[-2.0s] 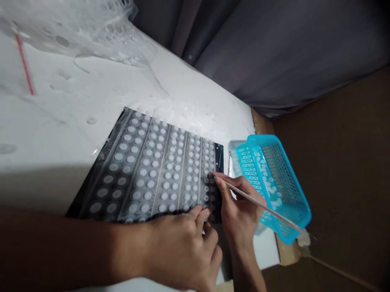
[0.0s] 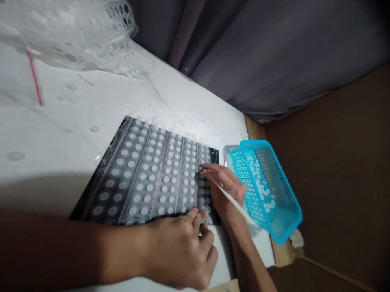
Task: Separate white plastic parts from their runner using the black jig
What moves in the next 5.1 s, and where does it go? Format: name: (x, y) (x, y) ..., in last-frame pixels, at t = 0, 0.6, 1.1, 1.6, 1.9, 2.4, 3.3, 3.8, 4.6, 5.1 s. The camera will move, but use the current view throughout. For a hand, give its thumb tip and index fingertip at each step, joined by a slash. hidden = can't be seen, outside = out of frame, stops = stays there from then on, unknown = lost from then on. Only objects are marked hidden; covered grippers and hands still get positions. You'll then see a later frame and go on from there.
thin white stick tool: (230, 199) (242, 178) (241, 183) (228, 190) (247, 165) (241, 170) (244, 159) (238, 163) (224, 174) (225, 168)
right hand: (206, 172)/(203, 176) (211, 164)/(211, 171) (210, 165)/(209, 169) (204, 167)/(200, 170) (214, 153)/(214, 160) (209, 158)/(210, 163) (212, 148)/(214, 155) (206, 151)/(207, 154) (203, 155)/(199, 155) (204, 151)/(199, 150)

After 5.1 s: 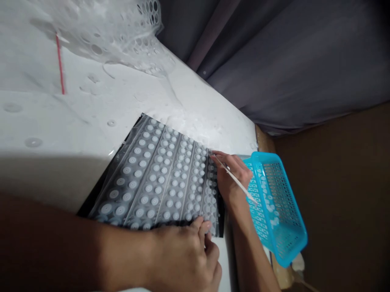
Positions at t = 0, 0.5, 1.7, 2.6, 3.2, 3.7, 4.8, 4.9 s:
thin white stick tool: (235, 179) (252, 161) (248, 167) (237, 172) (251, 156) (255, 154) (231, 167) (232, 164)
left hand: (209, 268)/(209, 256) (208, 266)/(208, 255) (205, 264)/(208, 256) (207, 265)/(208, 256) (207, 267)/(208, 256) (215, 256)/(209, 236) (198, 242)/(202, 231) (199, 240)/(202, 229)
right hand: (214, 158)/(209, 157) (222, 149)/(222, 156) (218, 152)/(220, 158) (214, 152)/(212, 153) (221, 144)/(223, 152) (226, 142)/(226, 150) (234, 149)/(228, 142) (233, 149)/(227, 145)

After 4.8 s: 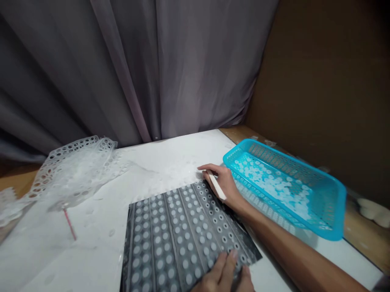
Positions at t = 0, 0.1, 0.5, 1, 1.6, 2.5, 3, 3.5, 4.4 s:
thin white stick tool: (216, 186) (216, 183) (207, 185) (209, 187) (233, 162) (208, 178) (206, 176) (205, 186) (205, 179)
left hand: (250, 287)/(244, 269) (247, 283)/(242, 268) (248, 286)/(242, 284) (247, 290)/(243, 282) (250, 289)/(245, 273) (250, 272)/(245, 270) unknown
right hand: (206, 172)/(199, 171) (207, 172)/(201, 173) (206, 172)/(202, 172) (208, 175)/(203, 175) (215, 165)/(200, 169) (193, 181)/(190, 183) (194, 179)/(189, 181) (194, 184)/(187, 187) (190, 179)/(189, 183)

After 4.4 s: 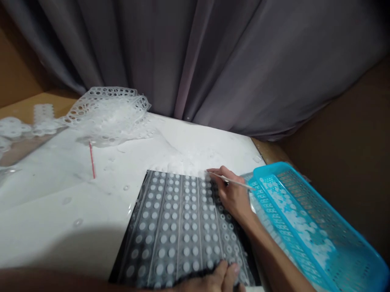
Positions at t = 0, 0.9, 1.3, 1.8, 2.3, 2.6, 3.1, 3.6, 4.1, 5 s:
thin white stick tool: (231, 181) (240, 187) (232, 207) (226, 202) (247, 186) (237, 191) (237, 197) (238, 197) (245, 193) (237, 212)
left hand: (232, 283)/(234, 280) outside/(241, 291) outside/(242, 291) outside outside outside outside outside outside outside
right hand: (214, 174)/(211, 177) (215, 181)/(218, 189) (214, 189)/(208, 192) (211, 184)/(204, 186) (219, 179)/(226, 186) (213, 183)/(215, 190) (214, 185)/(212, 189) (216, 180)/(215, 186) (215, 188)/(219, 195) (214, 194)/(207, 198)

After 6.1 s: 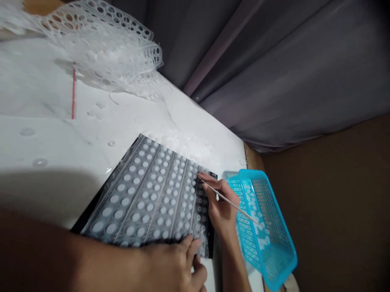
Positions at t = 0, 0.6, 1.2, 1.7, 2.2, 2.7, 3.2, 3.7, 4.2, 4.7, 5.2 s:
thin white stick tool: (230, 202) (216, 212) (237, 193) (227, 212) (234, 200) (231, 210) (235, 217) (232, 219) (206, 240) (244, 219) (234, 232)
left hand: (198, 283)/(198, 277) (194, 285)/(197, 278) outside/(196, 280) (197, 285)/(199, 277) (195, 284)/(196, 278) (196, 284)/(195, 276) (193, 287)/(195, 278) (195, 287)/(195, 277) (195, 288)/(192, 275) (196, 288)/(194, 281) outside/(194, 281)
right hand: (206, 184)/(205, 189) (201, 187)/(191, 187) (208, 180)/(212, 189) (205, 191)/(202, 197) (208, 180)/(207, 189) (205, 196)/(205, 205) (205, 199)/(201, 205) (205, 199)/(201, 205) (201, 205)/(189, 207) (207, 198)/(212, 208) (202, 207)/(197, 209)

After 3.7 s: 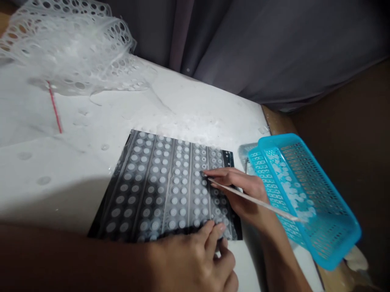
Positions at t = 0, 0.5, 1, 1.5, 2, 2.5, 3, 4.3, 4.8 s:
thin white stick tool: (253, 200) (225, 226) (269, 199) (258, 215) (245, 238) (262, 205) (260, 243) (266, 262) (269, 226)
left hand: (223, 272)/(222, 262) (224, 273)/(219, 260) (224, 274)/(221, 267) (226, 277)/(221, 266) (226, 275)/(223, 266) (228, 276)/(223, 266) (226, 273)/(221, 266) (225, 278)/(222, 268) (227, 281)/(223, 265)
right hand: (216, 182)/(213, 190) (213, 189)/(200, 193) (218, 182)/(225, 191) (215, 191)/(210, 195) (217, 199)/(203, 197) (220, 182)/(219, 189) (217, 205)/(209, 209) (219, 217)/(209, 218) (221, 203)/(228, 216)

